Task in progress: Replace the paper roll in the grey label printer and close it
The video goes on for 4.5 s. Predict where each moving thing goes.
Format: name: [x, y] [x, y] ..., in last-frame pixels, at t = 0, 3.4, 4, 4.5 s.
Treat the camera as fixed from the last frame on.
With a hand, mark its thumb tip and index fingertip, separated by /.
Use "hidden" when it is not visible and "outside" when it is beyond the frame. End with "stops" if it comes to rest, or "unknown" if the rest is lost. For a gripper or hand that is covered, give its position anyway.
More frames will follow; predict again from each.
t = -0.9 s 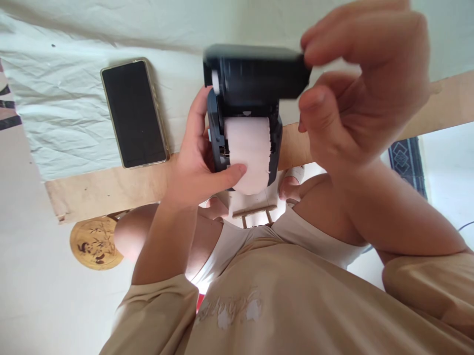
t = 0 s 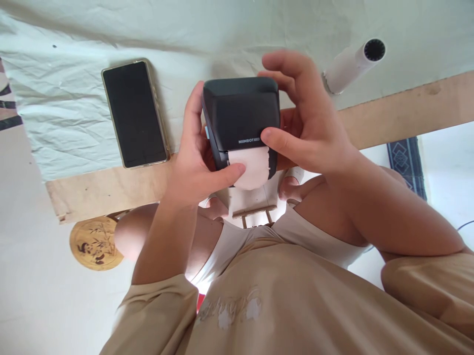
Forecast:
grey label printer: [243, 128] [237, 123] [233, 128] [233, 127]
white paper roll with narrow core: [248, 163] [241, 126] [247, 125] hidden
left hand: [247, 166]/[213, 82] [210, 119]/[232, 107] [211, 128]/[228, 103] [210, 120]/[224, 104]

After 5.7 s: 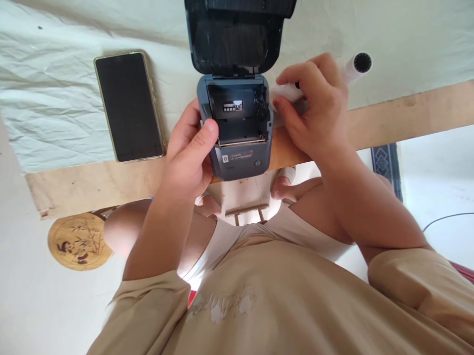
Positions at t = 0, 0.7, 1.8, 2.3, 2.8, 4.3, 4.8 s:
white paper roll with wide black core: [354, 69] [354, 69] [339, 76] [384, 42] [256, 109] [242, 134] [242, 157]
left hand: [210, 116]/[228, 101] [211, 118]/[225, 101] [216, 113]/[231, 106] [216, 115]/[230, 105] [214, 119]/[227, 100] [238, 154]/[220, 86] [235, 155]/[214, 84]
right hand: [279, 100]/[273, 88] [284, 95]/[273, 76] [328, 94]/[330, 61] [405, 37]/[366, 27] [273, 116]/[248, 88] unknown

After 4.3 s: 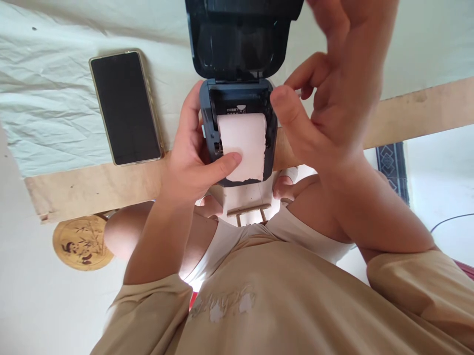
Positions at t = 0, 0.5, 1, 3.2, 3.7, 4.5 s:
grey label printer: [239, 130] [238, 126] [233, 125] [232, 117] [228, 117] [232, 123]
white paper roll with wide black core: [242, 135] [242, 159] [243, 164] [241, 155] [237, 142] [234, 113]
left hand: [238, 156]/[218, 85] [235, 157]/[212, 82] [221, 142]/[218, 100] [182, 100]/[210, 89] [183, 102]/[210, 94] [199, 115]/[217, 99]

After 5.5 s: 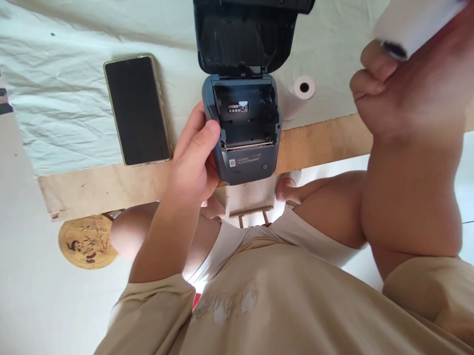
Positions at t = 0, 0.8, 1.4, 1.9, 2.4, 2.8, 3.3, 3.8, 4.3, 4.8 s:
white paper roll with narrow core: [298, 96] [298, 96] [296, 97] [297, 102] [299, 105] [302, 99] [298, 96] [301, 96] [308, 95] [307, 105]
white paper roll with wide black core: [415, 22] [343, 67] [358, 59] stops
right hand: outside/[394, 17] [325, 92]/[336, 42] [292, 117]/[281, 81] [290, 119]/[282, 99] [292, 120]/[280, 103] [291, 120]/[296, 73] [290, 114]/[284, 80] [291, 113]/[285, 72] [317, 72]/[297, 69] [290, 104]/[291, 94]

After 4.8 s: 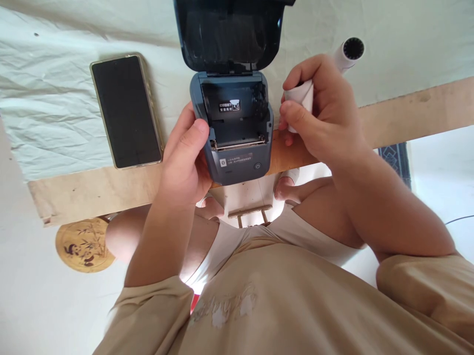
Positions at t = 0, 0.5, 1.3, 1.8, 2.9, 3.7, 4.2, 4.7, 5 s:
white paper roll with narrow core: [298, 104] [300, 107] [295, 96] [246, 108] [238, 136] [242, 139] [244, 153] [244, 160] [244, 162]
left hand: [202, 113]/[221, 102] [201, 114]/[221, 102] [202, 115]/[222, 101] [204, 115]/[221, 98] [223, 145]/[221, 112] [238, 161]/[221, 104] [239, 162]/[220, 109] [239, 164]/[218, 106] [241, 167]/[220, 110]
right hand: [280, 103]/[281, 92] [274, 107]/[281, 98] [288, 116]/[276, 64] [251, 101]/[245, 96] [243, 165]/[245, 170] [277, 111]/[291, 16] [270, 133]/[268, 124] [268, 138]/[266, 136] [266, 136]/[255, 106]

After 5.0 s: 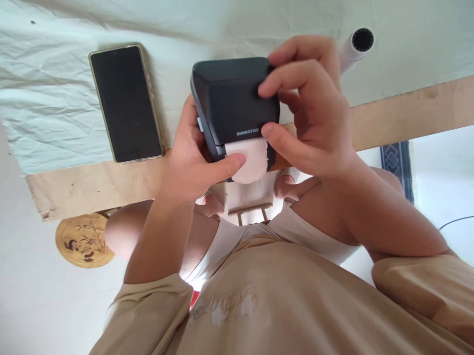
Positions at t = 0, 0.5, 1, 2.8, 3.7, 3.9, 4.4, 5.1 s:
white paper roll with narrow core: [246, 158] [247, 159] [246, 159] [241, 117] [298, 92] [312, 85] [297, 94] [299, 91]
left hand: [243, 162]/[223, 102] [219, 128]/[221, 92] [218, 130]/[222, 93] [215, 117]/[231, 87] [209, 109]/[221, 80] [211, 113]/[222, 81] [215, 115]/[223, 82] [217, 114]/[225, 86]
right hand: [270, 129]/[260, 98] [259, 136]/[255, 60] [260, 133]/[256, 63] [291, 46]/[280, 55] unknown

